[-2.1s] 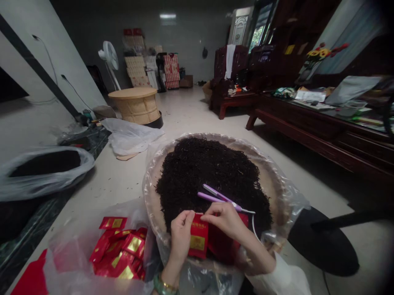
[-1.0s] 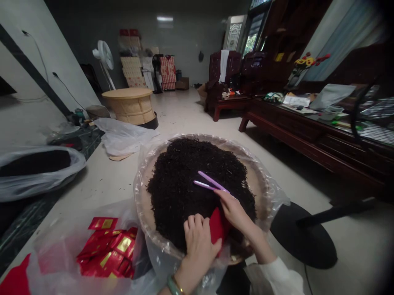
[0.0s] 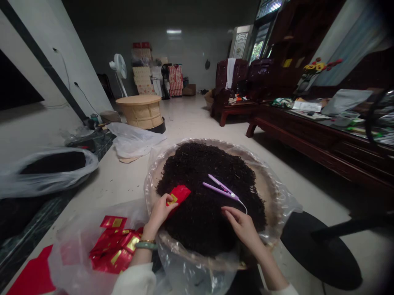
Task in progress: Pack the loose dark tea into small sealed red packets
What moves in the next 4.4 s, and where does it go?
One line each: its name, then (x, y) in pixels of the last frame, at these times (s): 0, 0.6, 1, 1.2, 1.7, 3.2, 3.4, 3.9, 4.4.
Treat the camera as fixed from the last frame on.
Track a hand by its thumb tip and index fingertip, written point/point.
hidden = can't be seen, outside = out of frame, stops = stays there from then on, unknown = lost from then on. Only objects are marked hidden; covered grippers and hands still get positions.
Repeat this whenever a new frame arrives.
red tea packet with gold label: hidden hidden hidden hidden hidden (197, 232) (197, 230) (202, 224) (199, 222)
left hand: (176, 204)/(173, 201) (174, 203)/(175, 198) (176, 202)/(173, 192) (175, 202)/(172, 193) (168, 200)/(173, 197) (197, 214)/(203, 219) (198, 214)/(199, 219) (199, 215)/(205, 217) (200, 228)/(201, 209)
right hand: (225, 212)/(220, 209) (224, 219)/(225, 214) (224, 221)/(225, 209) (225, 223)/(226, 209) (226, 222)/(227, 218) (204, 218)/(199, 218) (205, 219)/(200, 221) (196, 225)/(196, 236) (209, 213)/(193, 220)

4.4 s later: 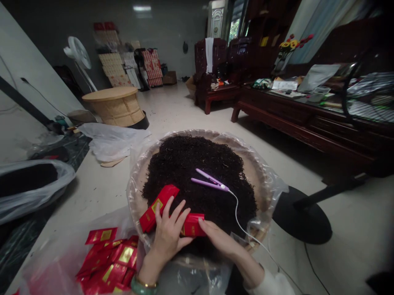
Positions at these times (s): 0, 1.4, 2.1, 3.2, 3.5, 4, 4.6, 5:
red tea packet with gold label: (190, 226) (171, 221) (175, 221) (181, 215) (186, 213) (183, 215) (182, 215) (179, 217)
handful of dark tea leaves: hidden hidden hidden (212, 210) (206, 207) (195, 208) hidden hidden
left hand: (192, 230)/(191, 210) (174, 220)/(168, 205) (177, 223)/(175, 209) (183, 217)/(185, 211) (184, 220)/(190, 213) (183, 222)/(189, 216) (182, 223)/(188, 215) (180, 222)/(185, 215)
right hand: (199, 217)/(183, 225) (188, 232)/(192, 201) (197, 232)/(194, 209) (219, 198)/(209, 198) (212, 196)/(204, 193) (199, 213)/(189, 199) (193, 213)/(184, 205) (191, 216)/(182, 206)

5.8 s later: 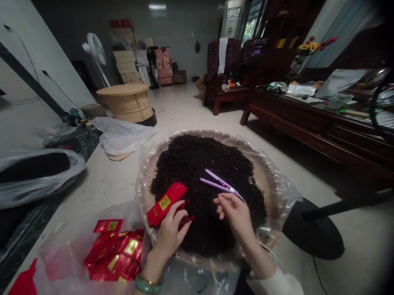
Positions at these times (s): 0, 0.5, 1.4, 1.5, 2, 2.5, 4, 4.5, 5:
red tea packet with gold label: (184, 216) (182, 222) (186, 223) (186, 222) (188, 222) (184, 223) (189, 225) (196, 228) (199, 239)
left hand: (185, 219)/(188, 215) (186, 224)/(185, 217) (184, 224)/(186, 210) (185, 224)/(187, 210) (186, 225)/(188, 210) (186, 223)/(185, 210) (192, 226)/(186, 211) (203, 236)/(201, 224) (204, 227)/(205, 225)
right hand: (223, 193)/(222, 193) (194, 221)/(187, 213) (186, 217)/(185, 223) (188, 215)/(185, 225) (224, 212)/(220, 199) (221, 238)/(214, 212) (198, 222)/(195, 222) (197, 218)/(201, 218) (198, 217)/(203, 223)

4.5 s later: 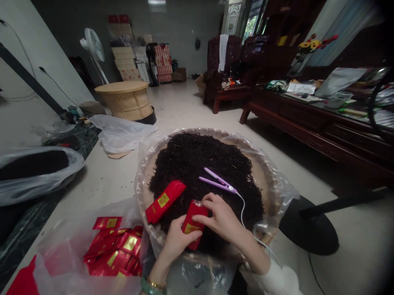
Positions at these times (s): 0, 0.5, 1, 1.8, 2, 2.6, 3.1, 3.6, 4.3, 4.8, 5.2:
purple mini heat sealer: (219, 182) (219, 182) (219, 182) (215, 180) (214, 182) (204, 218) (203, 213) (203, 211) (202, 211) (211, 198) (205, 209)
red tea packet with gold label: (194, 225) (197, 236) (199, 237) (196, 236) (196, 235) (197, 236) (197, 235) (197, 237) (197, 237) (196, 230) (199, 234)
left hand: (201, 233)/(199, 221) (202, 224)/(203, 222) (210, 242)/(205, 230) (208, 223)/(207, 221) (206, 222)/(206, 220) (209, 225)/(205, 224) (202, 218)/(201, 213) (194, 208)/(197, 207) (195, 207)/(197, 207) (206, 219)/(202, 216) (205, 215)/(203, 216)
right hand: (195, 215)/(199, 215) (196, 214)/(201, 221) (186, 212)/(198, 215) (210, 183)/(211, 174) (215, 187)/(214, 178) (200, 228)/(203, 218) (201, 217)/(206, 217) (196, 213)/(204, 215) (195, 213)/(204, 215) (203, 202)/(208, 205) (197, 210)/(206, 213)

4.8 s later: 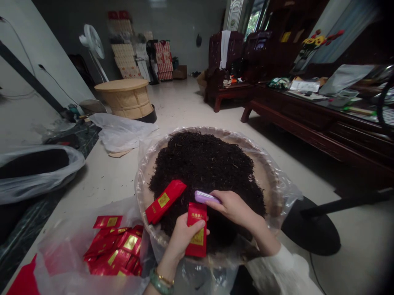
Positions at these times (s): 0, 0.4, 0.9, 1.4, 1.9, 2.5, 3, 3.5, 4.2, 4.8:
purple mini heat sealer: (212, 199) (205, 210) (222, 184) (229, 189) stops
red tea packet with gold label: (196, 231) (200, 236) (198, 229) (197, 237) (115, 226) (104, 242) stops
red tea packet with gold label: hidden hidden hidden hidden hidden hidden hidden hidden (167, 206) (177, 202)
left hand: (207, 220)/(202, 216) (206, 216)/(203, 217) (202, 211)/(201, 209) (196, 209)/(197, 218) (180, 206)/(179, 201) (168, 200)/(170, 195) (169, 203)/(169, 193) (168, 203)/(176, 191) (167, 207)/(172, 194) (169, 195)/(164, 195)
right hand: (203, 202)/(209, 205) (197, 210)/(206, 213) (213, 186)/(215, 178) (200, 213)/(203, 221) (197, 196)/(188, 191) (215, 196)/(211, 193) (210, 202)/(205, 199) (209, 206)/(203, 204) (209, 207)/(203, 206) (206, 206)/(202, 196)

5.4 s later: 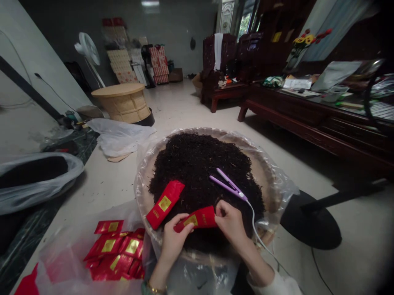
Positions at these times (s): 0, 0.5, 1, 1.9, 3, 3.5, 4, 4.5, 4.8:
red tea packet with gold label: (196, 220) (189, 220) (195, 226) (199, 229) (184, 214) (188, 214) (196, 212) (191, 212) (189, 211)
handful of dark tea leaves: hidden hidden hidden hidden hidden (217, 215) (217, 195) (199, 202) (200, 202)
left hand: (194, 222)/(190, 217) (182, 214)/(187, 213) (183, 212)/(193, 210) (199, 234)/(205, 215) (186, 217)/(179, 204) (189, 218)/(184, 203) (192, 219)/(192, 200) (192, 216)/(188, 199) (191, 213)/(187, 199)
right hand: (214, 214)/(219, 217) (204, 217)/(197, 222) (201, 230)/(189, 225) (210, 220)/(192, 227) (199, 223)/(196, 207) (217, 197)/(213, 194) (228, 183)/(216, 183) (210, 192)/(193, 186) (197, 206)/(196, 191)

